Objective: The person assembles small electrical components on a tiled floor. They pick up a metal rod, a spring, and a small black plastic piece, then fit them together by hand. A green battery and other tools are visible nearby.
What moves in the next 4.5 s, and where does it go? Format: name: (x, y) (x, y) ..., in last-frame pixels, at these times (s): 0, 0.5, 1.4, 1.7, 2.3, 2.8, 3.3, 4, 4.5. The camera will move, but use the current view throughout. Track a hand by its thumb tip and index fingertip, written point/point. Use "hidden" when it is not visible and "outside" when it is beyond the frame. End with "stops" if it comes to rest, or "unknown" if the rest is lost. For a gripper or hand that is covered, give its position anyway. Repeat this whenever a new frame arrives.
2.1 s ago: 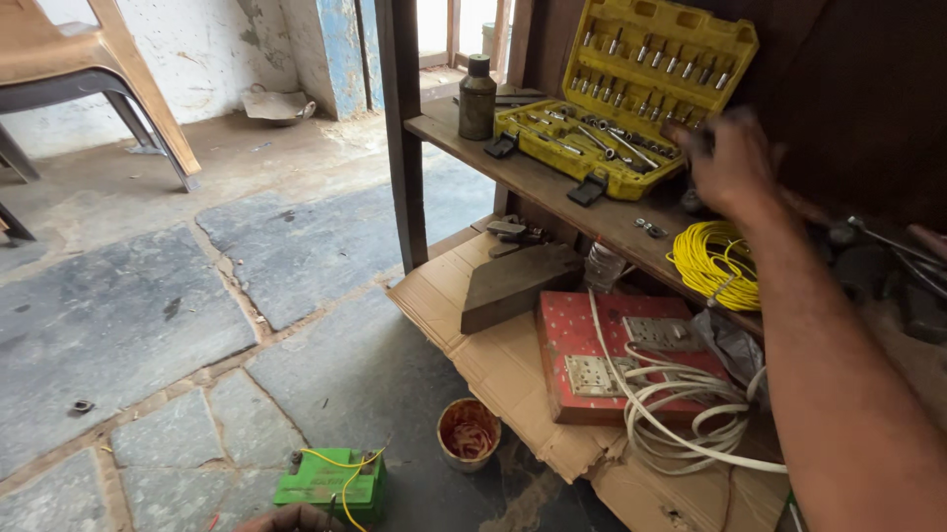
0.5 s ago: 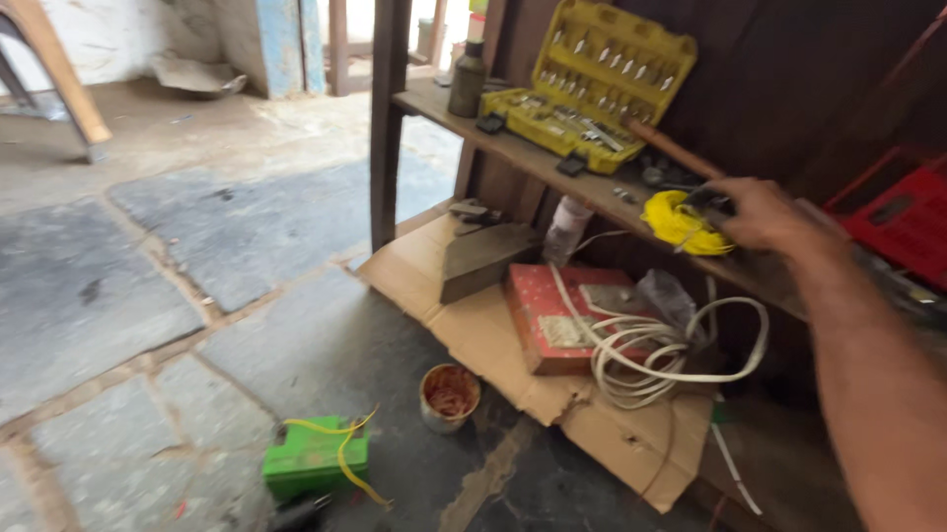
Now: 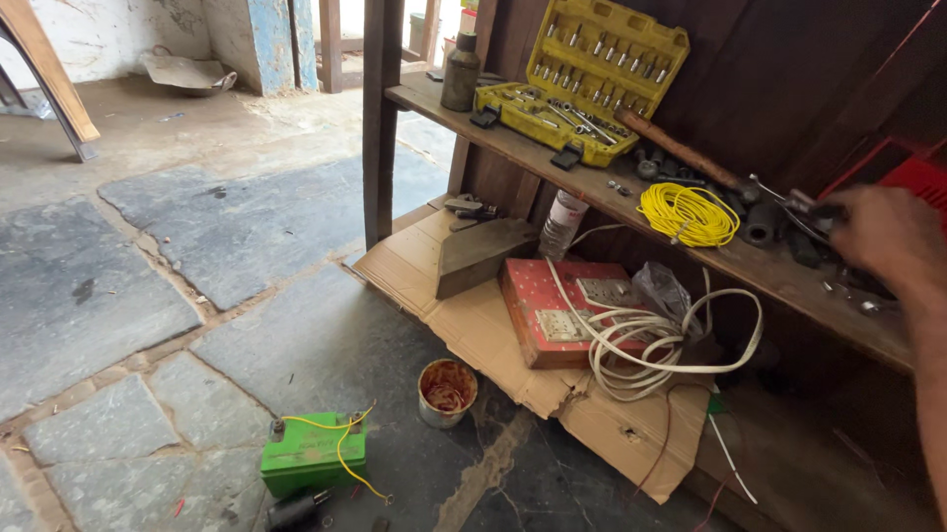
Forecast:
right hand: (833, 228)/(825, 206) (513, 472)/(510, 449) outside outside outside outside outside outside outside

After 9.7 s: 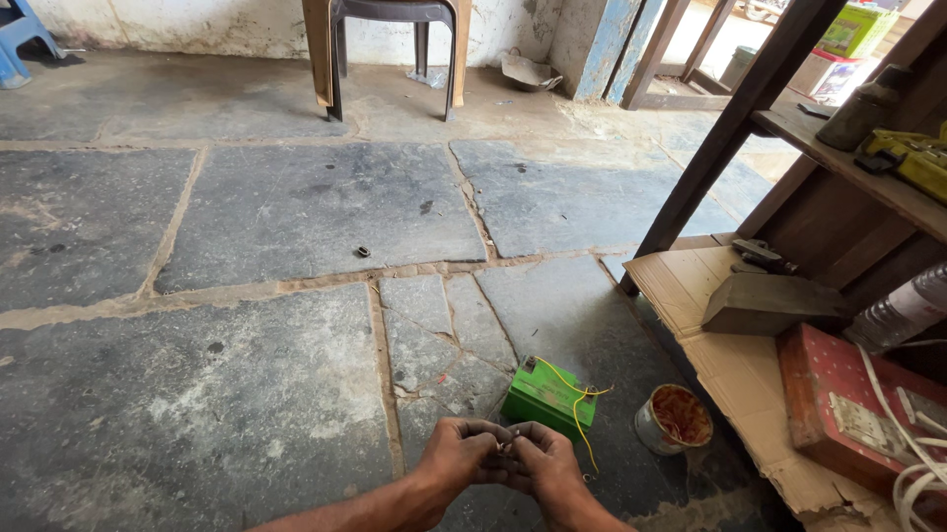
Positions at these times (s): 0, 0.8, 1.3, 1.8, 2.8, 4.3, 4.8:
thin metal rod with copper contact plate: (506, 442) (506, 435) (506, 430) (507, 438) (504, 448) (362, 488) (336, 508)
left hand: (494, 440)/(509, 445) (497, 431)/(510, 438) (497, 427)/(509, 432) (498, 434)/(515, 437) (491, 446)/(504, 449) (360, 500)/(362, 507) (334, 515)/(335, 525)
right hand: (513, 439)/(503, 439) (513, 436)/(504, 434) (518, 432)/(504, 433) (516, 438)/(503, 435) (503, 442)/(487, 441) (418, 518)/(409, 494) (420, 499)/(413, 483)

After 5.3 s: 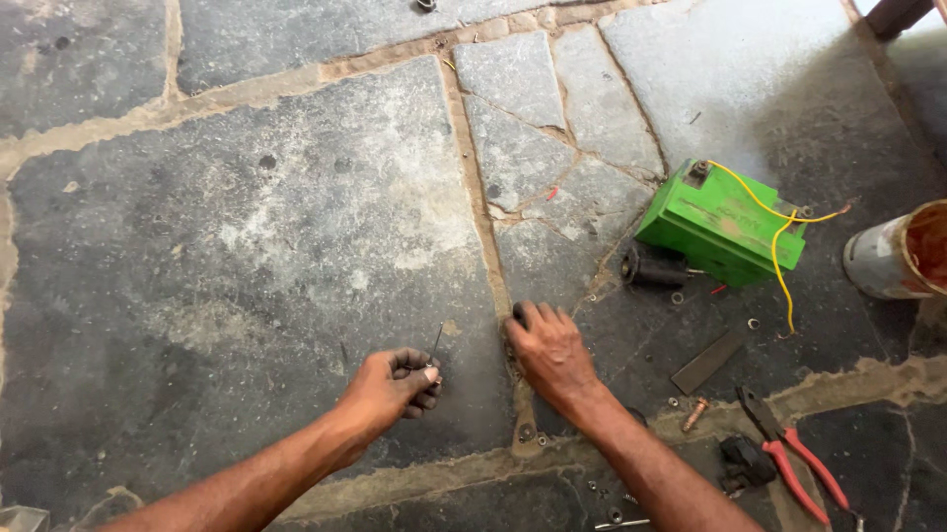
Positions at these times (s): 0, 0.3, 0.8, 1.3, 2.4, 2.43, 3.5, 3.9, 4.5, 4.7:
thin metal rod with copper contact plate: (435, 355) (436, 353) (505, 359) (607, 440) (632, 406) (636, 406) (650, 464) (682, 487) (672, 485) (668, 485)
left hand: (436, 369)/(438, 372) (438, 366)/(442, 371) (504, 376)/(501, 380) (601, 449)/(597, 451) (617, 418)/(621, 421) (618, 420)/(624, 425) (640, 478)/(631, 486) (655, 498)/(650, 502) (652, 493)/(655, 496) (646, 492)/(653, 489)
right hand: (525, 333)/(516, 322) (521, 332)/(518, 322) (589, 415)/(590, 407) (699, 492)/(684, 462) (753, 496)/(767, 462) (737, 493)/(752, 453) (735, 479)/(748, 469) (723, 492)/(733, 485) (701, 494)/(710, 477) (683, 500)/(686, 479)

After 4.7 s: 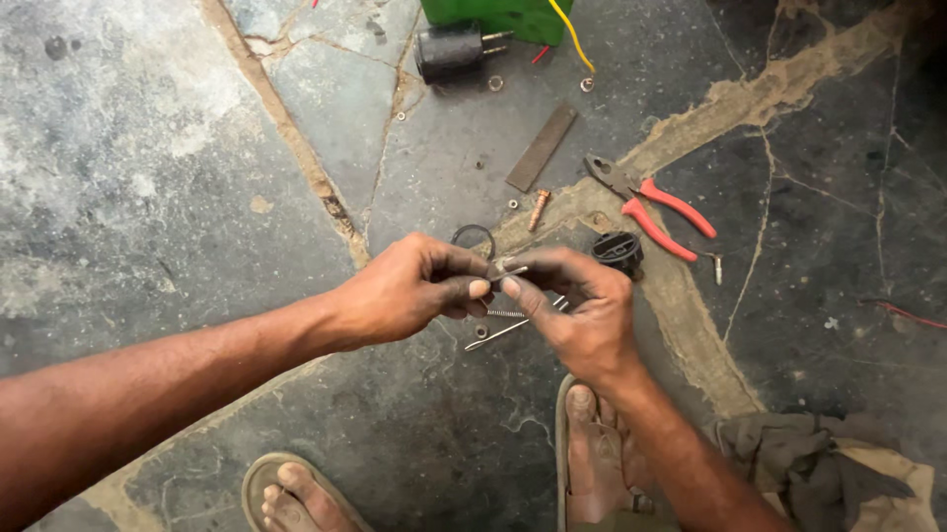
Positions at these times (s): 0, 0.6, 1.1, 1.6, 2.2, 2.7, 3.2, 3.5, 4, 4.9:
thin metal rod with copper contact plate: (503, 276) (496, 273) (484, 285) (467, 293) (467, 266) (482, 242) (492, 268) (508, 258) (506, 268) (505, 284)
left hand: (482, 289)/(500, 286) (476, 287)/(489, 287) (460, 297)/(471, 289) (450, 292)/(474, 294) (448, 260)/(474, 265) (467, 253)/(488, 256) (473, 266)/(490, 264) (483, 273)/(504, 269) (484, 274)/(511, 274) (484, 285)/(511, 282)
right hand: (512, 285)/(514, 264) (536, 269)/(526, 258) (509, 279)/(505, 269) (467, 301)/(473, 278) (579, 332)/(577, 308) (592, 331)/(584, 309) (518, 290)/(523, 273) (510, 282)/(518, 268) (504, 289)/(508, 277) (510, 298)/(523, 277)

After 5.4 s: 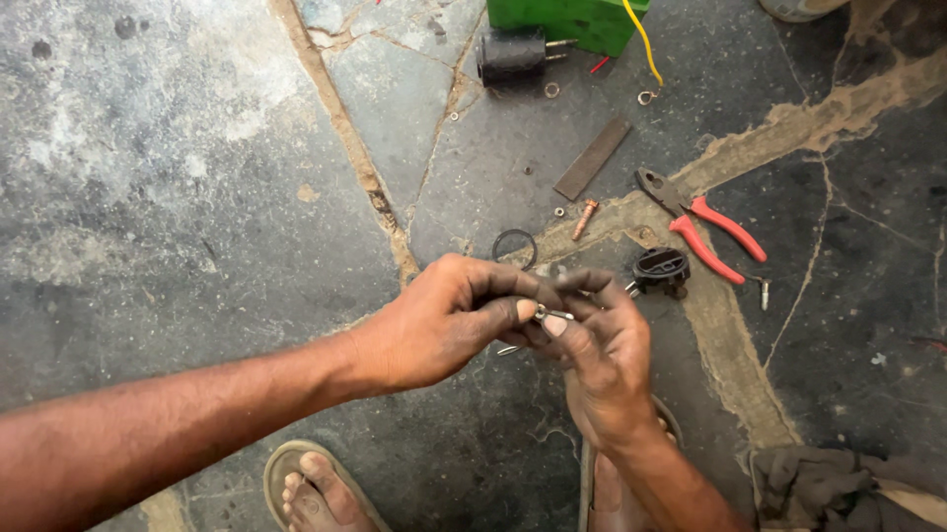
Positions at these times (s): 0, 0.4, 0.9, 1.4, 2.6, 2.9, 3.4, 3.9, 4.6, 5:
thin metal rod with copper contact plate: (549, 313) (549, 308) (541, 307) (542, 299) (566, 273) (569, 273) (547, 287) (541, 296) (540, 308) (536, 294)
left hand: (532, 309)/(555, 313) (528, 311)/(559, 307) (519, 307)/(548, 313) (524, 291)/(534, 280) (538, 320)/(553, 274) (537, 298)/(551, 273) (525, 285)/(537, 280) (523, 293)/(534, 291) (519, 306)/(523, 303) (515, 303)/(528, 302)
right hand: (556, 319)/(562, 288) (553, 318)/(546, 310) (550, 321)/(545, 306) (543, 317)/(545, 292) (574, 298)/(557, 283) (564, 298)/(558, 282) (559, 302)/(559, 282) (595, 288)/(584, 272) (546, 312)/(536, 297) (551, 307)/(542, 301)

